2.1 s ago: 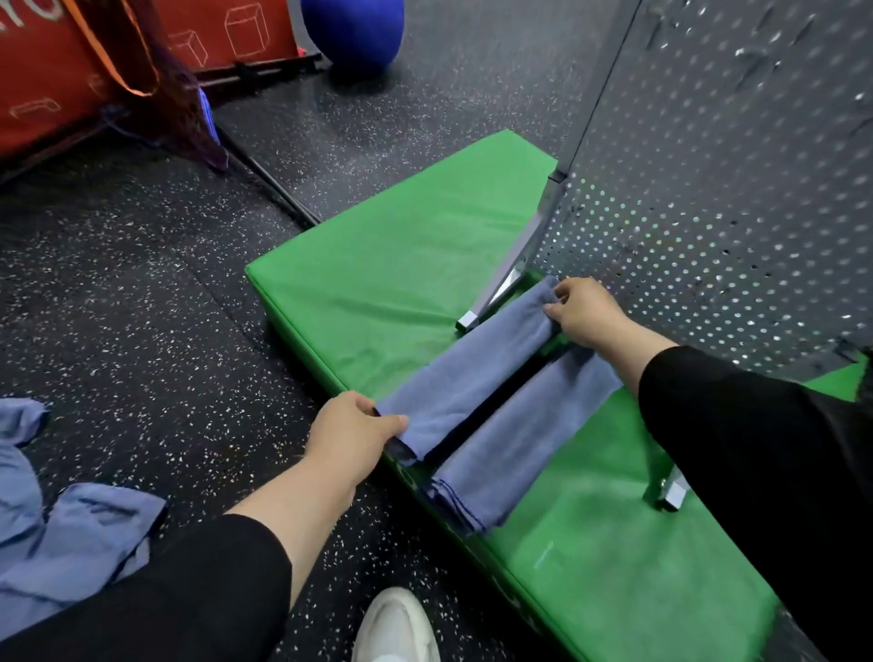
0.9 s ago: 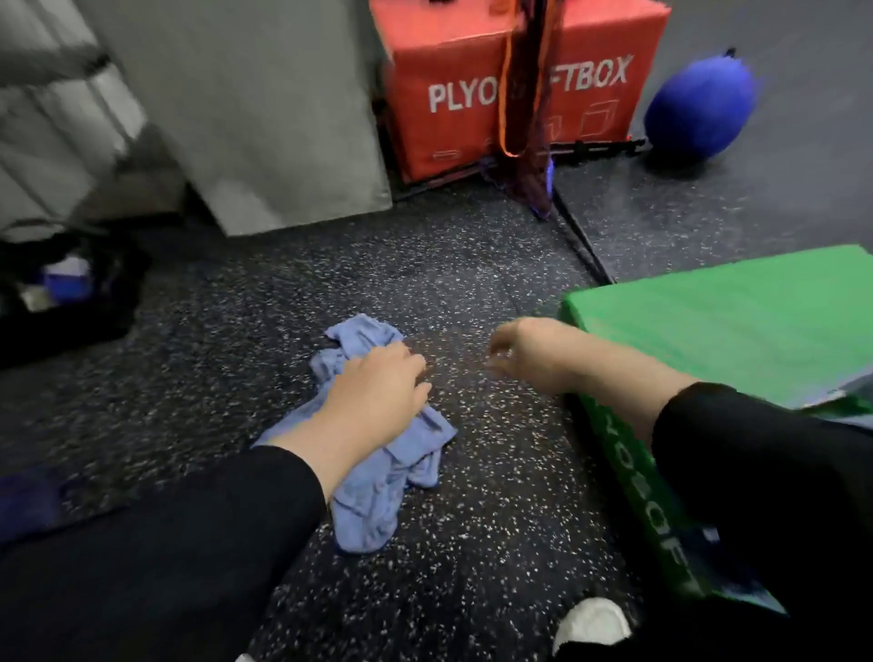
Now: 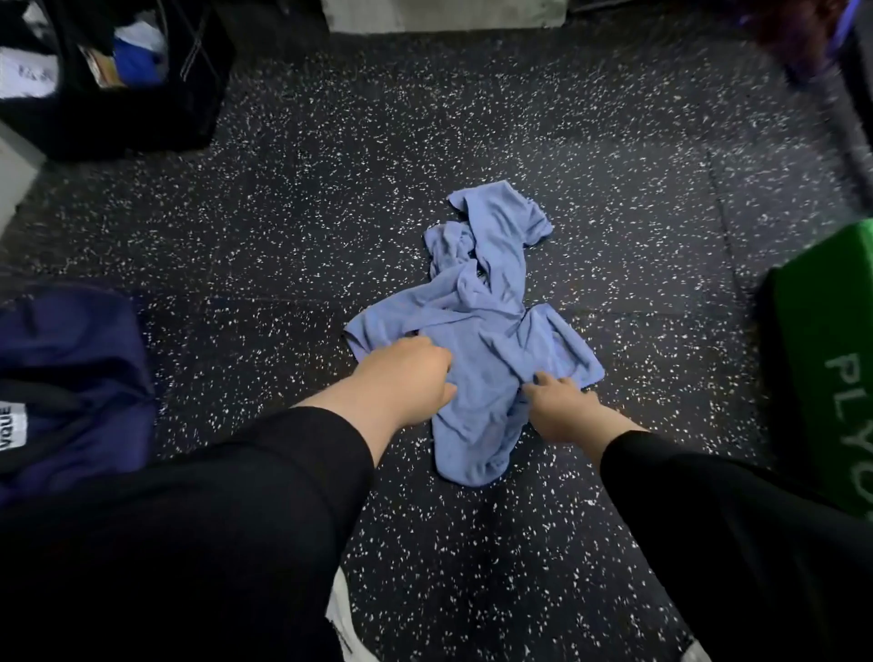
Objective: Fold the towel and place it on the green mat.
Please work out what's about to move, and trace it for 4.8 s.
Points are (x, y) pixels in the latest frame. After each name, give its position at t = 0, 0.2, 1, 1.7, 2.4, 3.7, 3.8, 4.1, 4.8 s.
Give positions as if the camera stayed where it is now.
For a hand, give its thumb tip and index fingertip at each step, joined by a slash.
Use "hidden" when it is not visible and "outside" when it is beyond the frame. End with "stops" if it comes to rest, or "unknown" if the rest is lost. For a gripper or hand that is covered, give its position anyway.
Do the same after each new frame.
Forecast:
blue towel: (507, 375) (504, 380) (590, 349) (637, 377) (658, 336) (591, 359) (581, 384) (571, 414) (600, 310)
left hand: (449, 382)/(436, 371) (474, 379)/(463, 366) (855, 309)/(701, 291) unknown
right hand: (541, 411)/(532, 400) (544, 382)/(544, 391) outside outside outside (699, 280)/(649, 121) (678, 276)/(665, 295) (706, 281)/(665, 162) (821, 204)/(750, 66)

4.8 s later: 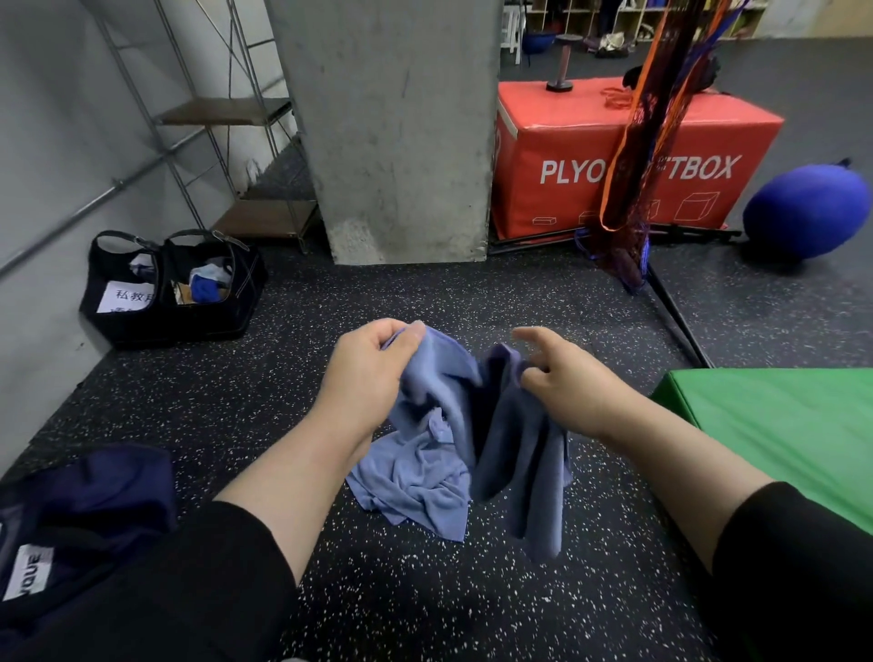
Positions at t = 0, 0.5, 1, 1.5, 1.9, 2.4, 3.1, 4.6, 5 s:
blue towel: (491, 416) (468, 456) (471, 444) (436, 420) (497, 458) (464, 454) (494, 457) (492, 437) (470, 473)
left hand: (420, 321)/(419, 351) (504, 390)/(486, 393) (459, 355)/(433, 382) (369, 328)/(360, 350) (406, 372)/(416, 361) (460, 376)/(461, 373) (457, 360)/(478, 372) (478, 394)/(485, 355) (483, 426)/(446, 427)
right hand: (526, 371)/(506, 335) (513, 371)/(503, 357) (490, 389)/(493, 375) (538, 396)/(532, 408) (512, 383)/(498, 385) (497, 386)/(481, 363) (482, 371)/(481, 371) (506, 376)/(487, 384) (538, 374)/(524, 381)

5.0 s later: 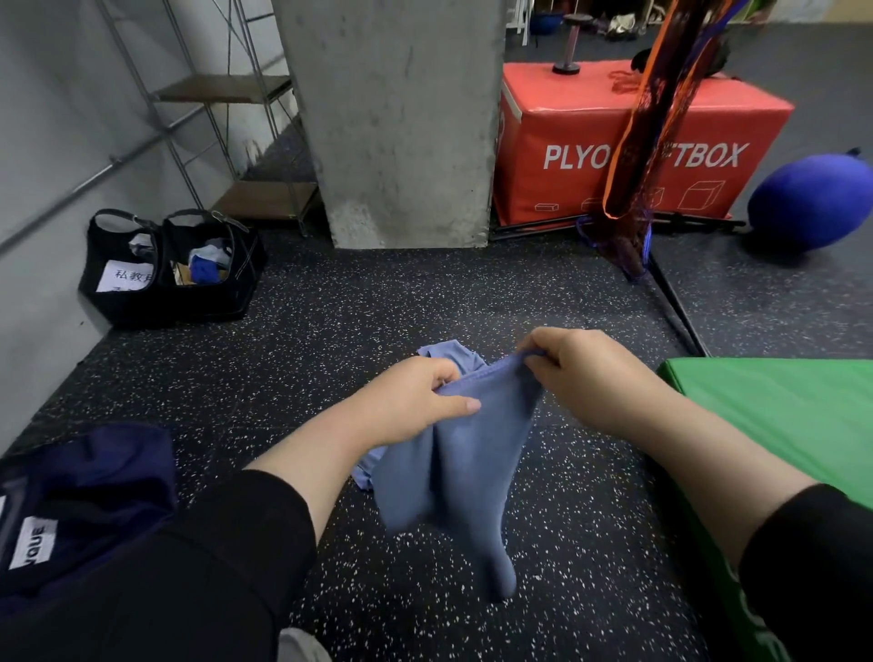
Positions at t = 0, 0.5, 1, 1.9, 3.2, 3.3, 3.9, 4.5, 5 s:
blue towel: (464, 450) (447, 438) (476, 434) (479, 413) (498, 399) (494, 392) (468, 399) (433, 452) (465, 436)
left hand: (477, 406)/(441, 406) (422, 434)/(409, 437) (381, 424)/(392, 426) (359, 384)/(368, 376) (382, 364)/(376, 379) (375, 350)/(365, 369) (370, 296)/(380, 308) (474, 345)/(459, 355) (404, 425)/(384, 432)
right hand: (533, 355)/(519, 362) (565, 345)/(549, 346) (593, 339)/(579, 343) (603, 341)/(589, 342) (630, 351)/(615, 347) (628, 350)/(614, 349) (620, 367)/(606, 360) (453, 365)/(477, 376) (542, 336)/(543, 336)

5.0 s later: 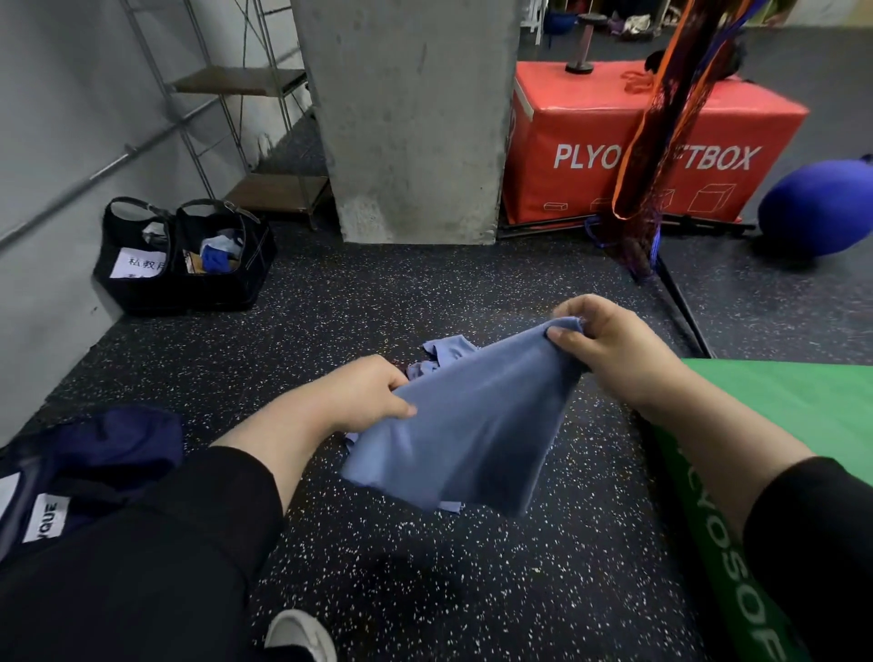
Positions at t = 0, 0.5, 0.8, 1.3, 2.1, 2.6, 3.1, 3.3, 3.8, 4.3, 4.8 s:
blue towel: (471, 423) (464, 384) (465, 383) (463, 421) (493, 399) (474, 401) (463, 410) (460, 396) (486, 396) (501, 399) (506, 408)
left hand: (411, 411)/(392, 417) (347, 318)/(349, 333) (366, 308)/(354, 333) (473, 322)/(460, 350) (484, 371)/(475, 309) (476, 351)/(451, 352) (451, 336)/(448, 323) (450, 321)/(467, 303) (492, 405)/(485, 372) (491, 433)/(502, 400) (431, 472)/(452, 449)
right hand: (549, 328)/(550, 328) (578, 319)/(588, 341) (560, 327)/(563, 349) (496, 346)/(474, 354) (528, 349)/(497, 350) (532, 343)/(511, 348) (476, 356)/(482, 371) (468, 330)/(473, 353) (513, 319)/(498, 322) (563, 293)/(546, 288) (625, 328)/(609, 314)

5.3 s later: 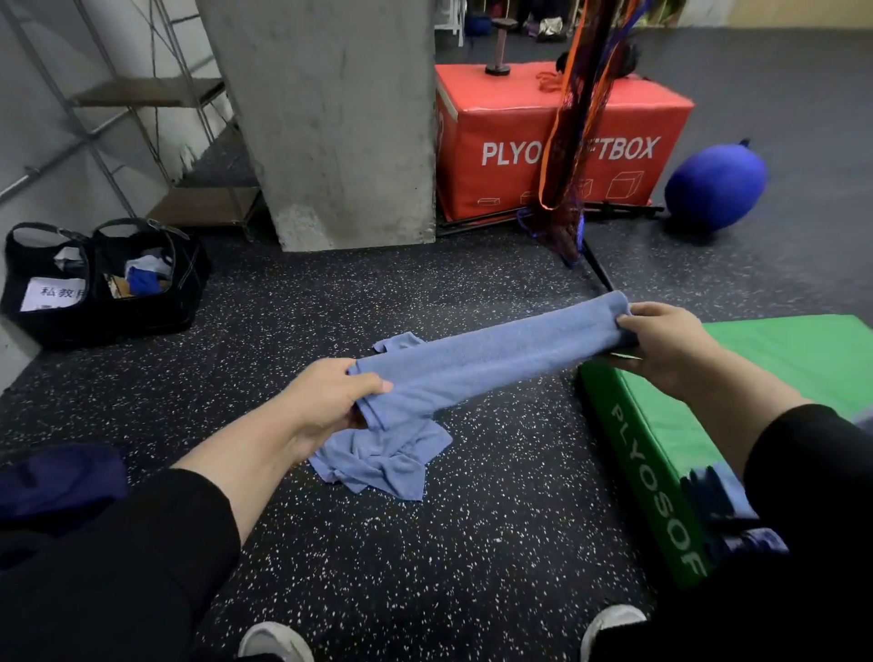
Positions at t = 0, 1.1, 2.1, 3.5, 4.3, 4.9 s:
blue towel: (491, 355) (843, 477) (808, 479) (807, 490) (815, 489) hidden
left hand: (389, 392)/(384, 394) (755, 480)/(751, 477) (740, 477)/(742, 475) (737, 481)/(724, 467) (766, 489)/(767, 463) (492, 388)/(482, 378)
right hand: (619, 323)/(607, 315) outside outside outside (871, 446)/outside (550, 370)/(548, 357)

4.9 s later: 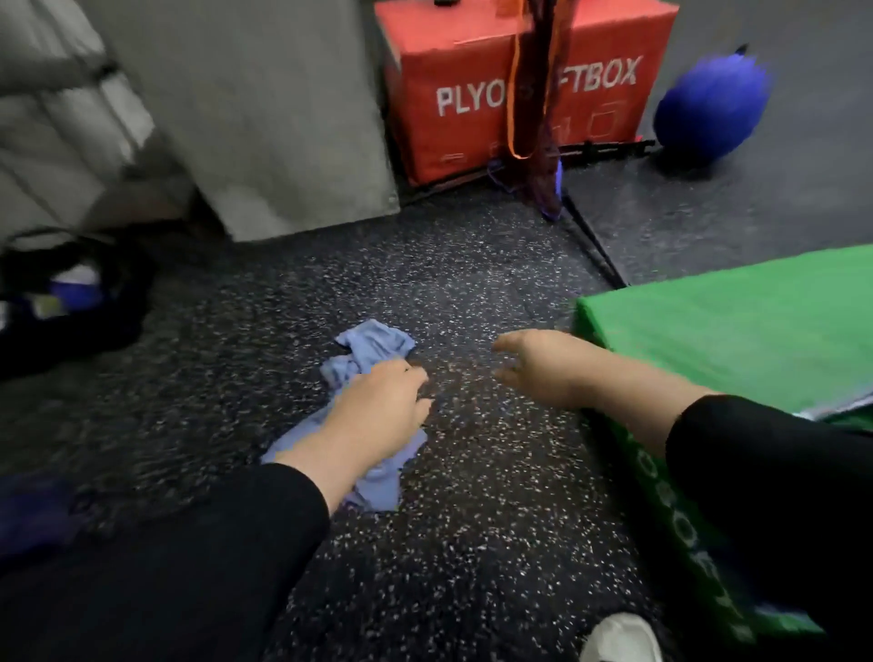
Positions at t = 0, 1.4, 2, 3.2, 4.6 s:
blue towel: (368, 471) (338, 446) (310, 390) (370, 404) (361, 433)
left hand: (427, 399)/(418, 385) (298, 472)/(295, 464) (233, 317)/(234, 341) (239, 307)/(248, 359) (304, 430)/(284, 462)
right hand: (493, 370)/(496, 351) (348, 463)/(343, 468) (268, 277)/(244, 276) (321, 333)/(349, 348) (341, 301)/(356, 321)

